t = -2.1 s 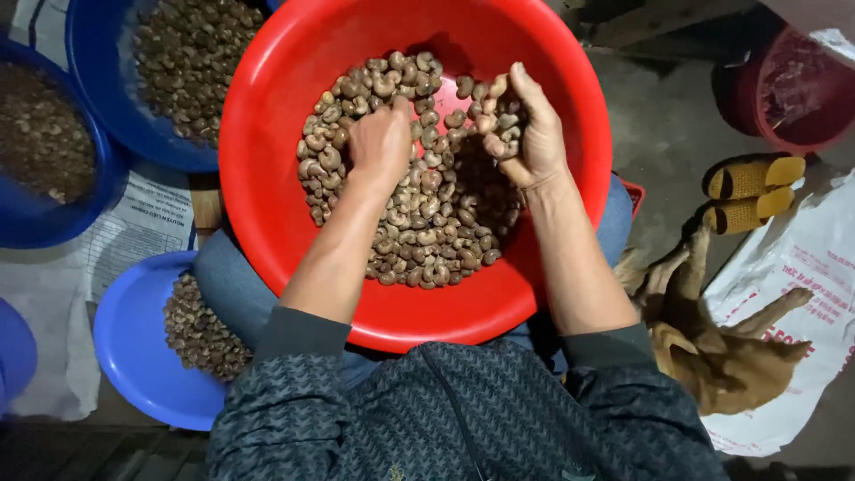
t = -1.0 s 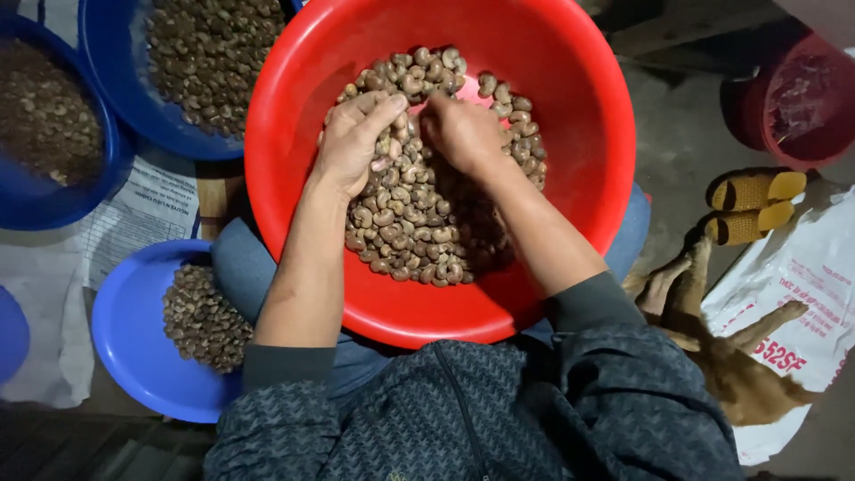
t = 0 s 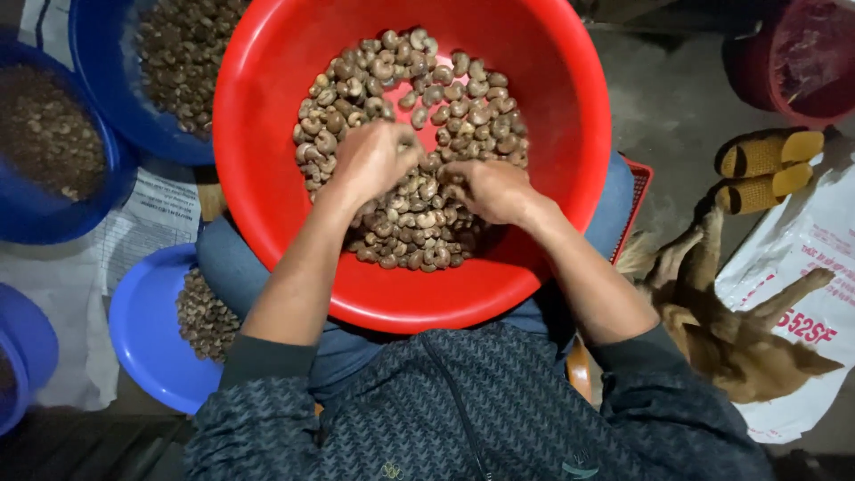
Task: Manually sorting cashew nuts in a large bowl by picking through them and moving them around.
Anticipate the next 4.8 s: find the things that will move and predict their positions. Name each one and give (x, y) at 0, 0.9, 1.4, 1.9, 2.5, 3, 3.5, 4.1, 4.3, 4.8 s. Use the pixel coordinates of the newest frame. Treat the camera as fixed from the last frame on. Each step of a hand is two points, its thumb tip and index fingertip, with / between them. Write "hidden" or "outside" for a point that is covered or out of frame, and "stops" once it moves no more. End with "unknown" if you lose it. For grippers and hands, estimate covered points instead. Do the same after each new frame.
left hand: (414, 152)/(413, 152) (427, 168)/(432, 163) (422, 153)/(427, 148) (426, 164)/(419, 164) (408, 138)/(417, 152) (404, 200)/(405, 186) (416, 175)/(422, 185) (427, 162)/(430, 166) (412, 155)/(415, 151) (438, 176)/(433, 174)
right hand: (456, 192)/(451, 176) (484, 162)/(481, 156) (479, 145)/(480, 140) (457, 210)/(456, 201) (487, 160)/(486, 148) (481, 171)/(465, 153) (487, 130)/(487, 115) (480, 127)/(481, 117) (476, 145)/(473, 138) (469, 139)/(475, 135)

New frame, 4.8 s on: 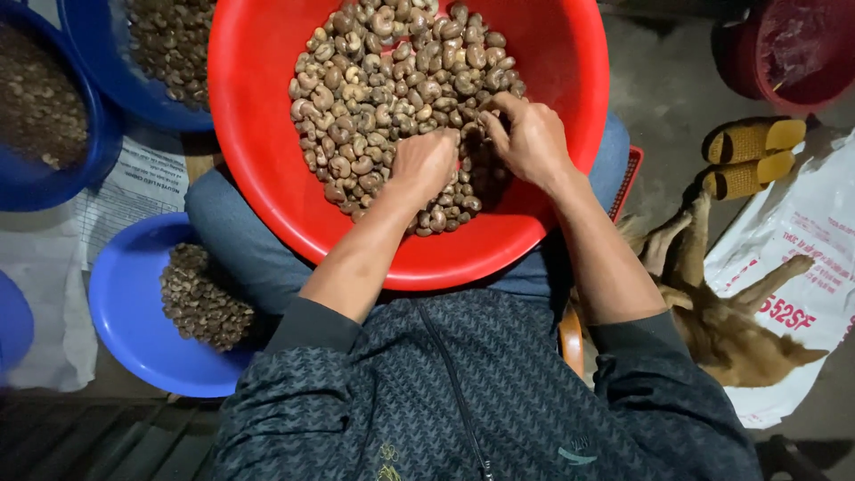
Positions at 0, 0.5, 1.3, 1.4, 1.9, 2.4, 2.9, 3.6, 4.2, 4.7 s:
handful of cashew nuts: hidden hidden hidden hidden hidden hidden (498, 134) (399, 176) (407, 159) (457, 145)
left hand: (450, 159)/(445, 157) (447, 137)/(438, 135) (433, 150)/(436, 148) (435, 160)/(439, 156) (437, 160)/(435, 167) (443, 160)/(439, 154) (397, 116)/(400, 92) (412, 157)/(414, 144) (402, 148)/(401, 128) (388, 143)/(392, 124)
right hand: (488, 120)/(494, 116) (468, 162)/(470, 160) (504, 128)/(507, 118) (505, 122)/(512, 114) (483, 161)/(483, 154) (481, 155)/(484, 157) (493, 107)/(484, 108) (412, 114)/(393, 143) (406, 93)/(412, 135) (460, 85)/(433, 111)

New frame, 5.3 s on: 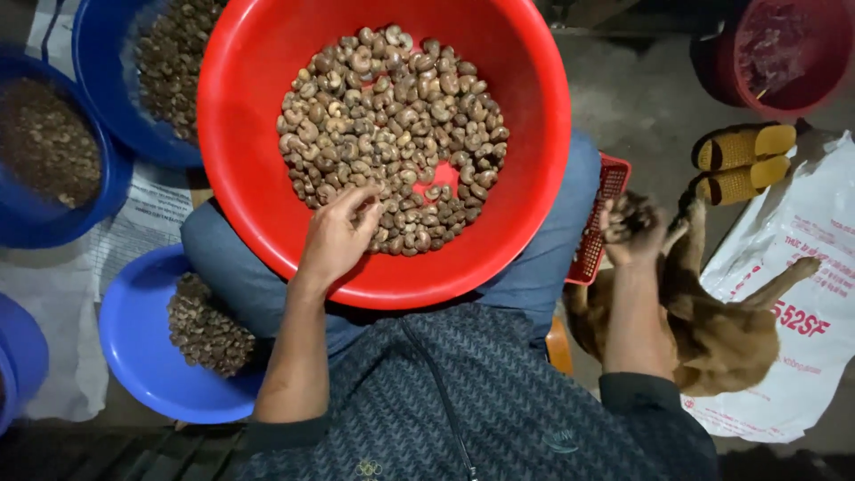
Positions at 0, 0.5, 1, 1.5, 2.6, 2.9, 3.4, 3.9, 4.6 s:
handful of cashew nuts: (631, 220) (569, 226) hidden hidden hidden hidden hidden hidden hidden
left hand: (376, 209)/(381, 195) (364, 215)/(367, 198) (384, 212)/(385, 195) (400, 231)/(399, 221) (384, 196)/(382, 199) (385, 210)/(392, 218) (409, 218)/(409, 205) (387, 215)/(408, 214) (401, 190)/(415, 168)
right hand: (655, 193)/(643, 200) (601, 206)/(607, 216) (616, 165)/(628, 137) (437, 200)/(438, 183) (473, 180)/(473, 186) (481, 155)/(469, 137) (472, 150)/(462, 131) (480, 150)/(468, 127) (455, 181)/(449, 177)

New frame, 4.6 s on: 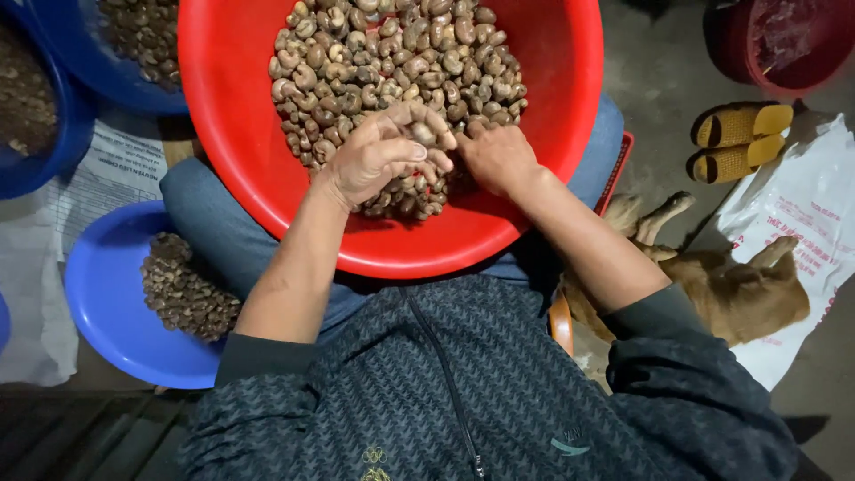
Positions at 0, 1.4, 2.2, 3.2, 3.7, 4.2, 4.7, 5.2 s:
handful of cashew nuts: hidden hidden hidden hidden hidden hidden (544, 88) (507, 83)
left hand: (425, 148)/(441, 124) (428, 111)/(439, 116) (426, 149)/(431, 149) (427, 189)/(424, 187) (427, 195)/(426, 193) (427, 211)/(418, 204) (413, 136)/(433, 132) (413, 175)/(413, 184)
right hand: (475, 148)/(468, 143) (457, 184)/(451, 173) (454, 182)/(465, 157) (463, 158)/(470, 155) (463, 188)/(472, 191) (450, 200)/(472, 189) (557, 47)/(522, 66) (514, 69)/(506, 65)

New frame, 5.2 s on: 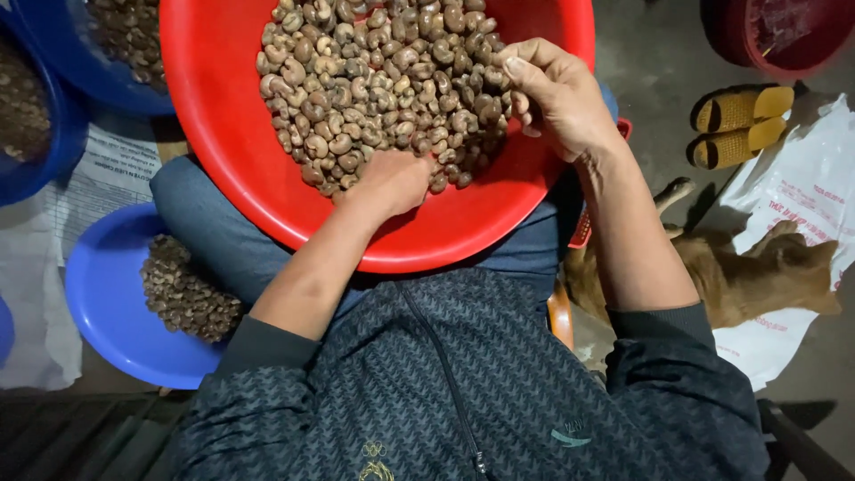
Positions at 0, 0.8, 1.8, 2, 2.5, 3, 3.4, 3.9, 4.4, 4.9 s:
handful of cashew nuts: (505, 77) hidden hidden (536, 93) (521, 106) (508, 117) (498, 125) (483, 119) hidden hidden
left hand: (411, 172)/(411, 181) (434, 165)/(441, 171) (404, 172)/(409, 171) (405, 168)/(401, 182) (409, 189)/(400, 187) (424, 152)/(409, 152) (431, 148)/(431, 150) (410, 160)/(415, 161) (429, 174)/(419, 169) (417, 129)/(434, 126)
right hand: (512, 63)/(504, 59) (477, 122)/(480, 115) (466, 150)/(460, 138) (539, 91)/(519, 77) (457, 153)/(468, 155) (453, 168)/(456, 148) (487, 110)/(475, 112) (472, 88)/(469, 99) (462, 121)/(458, 119) (463, 116)/(458, 110)

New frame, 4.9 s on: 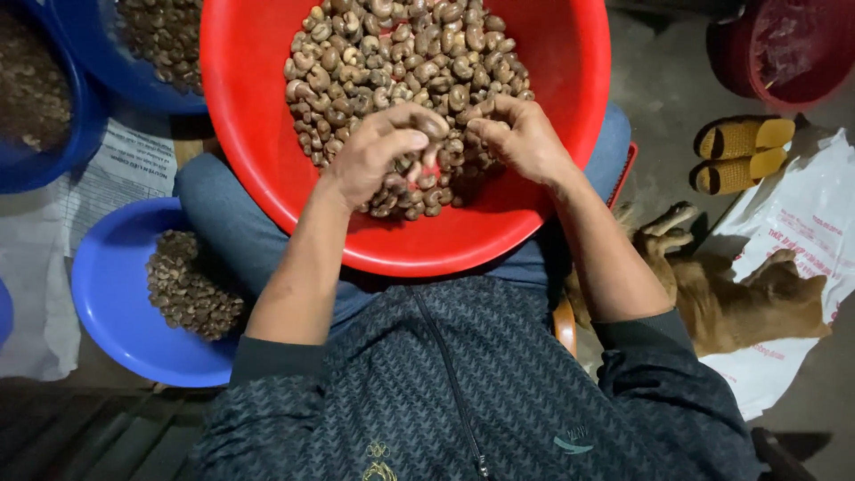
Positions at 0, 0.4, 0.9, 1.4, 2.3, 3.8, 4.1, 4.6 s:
small bunch of cashew nuts: (412, 152) (401, 138) (391, 132) hidden hidden hidden (402, 119) (387, 133)
left hand: (430, 134)/(447, 133) (410, 106)/(422, 114) (395, 91)/(397, 123) (397, 137)/(400, 132) (428, 170)/(426, 179) (414, 125)/(410, 117) (419, 106)/(420, 103) (401, 119)/(407, 114)
right hand: (474, 125)/(470, 120) (468, 140)/(468, 136) (465, 142)/(472, 135) (440, 94)/(442, 110) (453, 123)/(453, 113) (545, 71)/(503, 73) (539, 58)/(518, 78) (485, 146)/(496, 148)

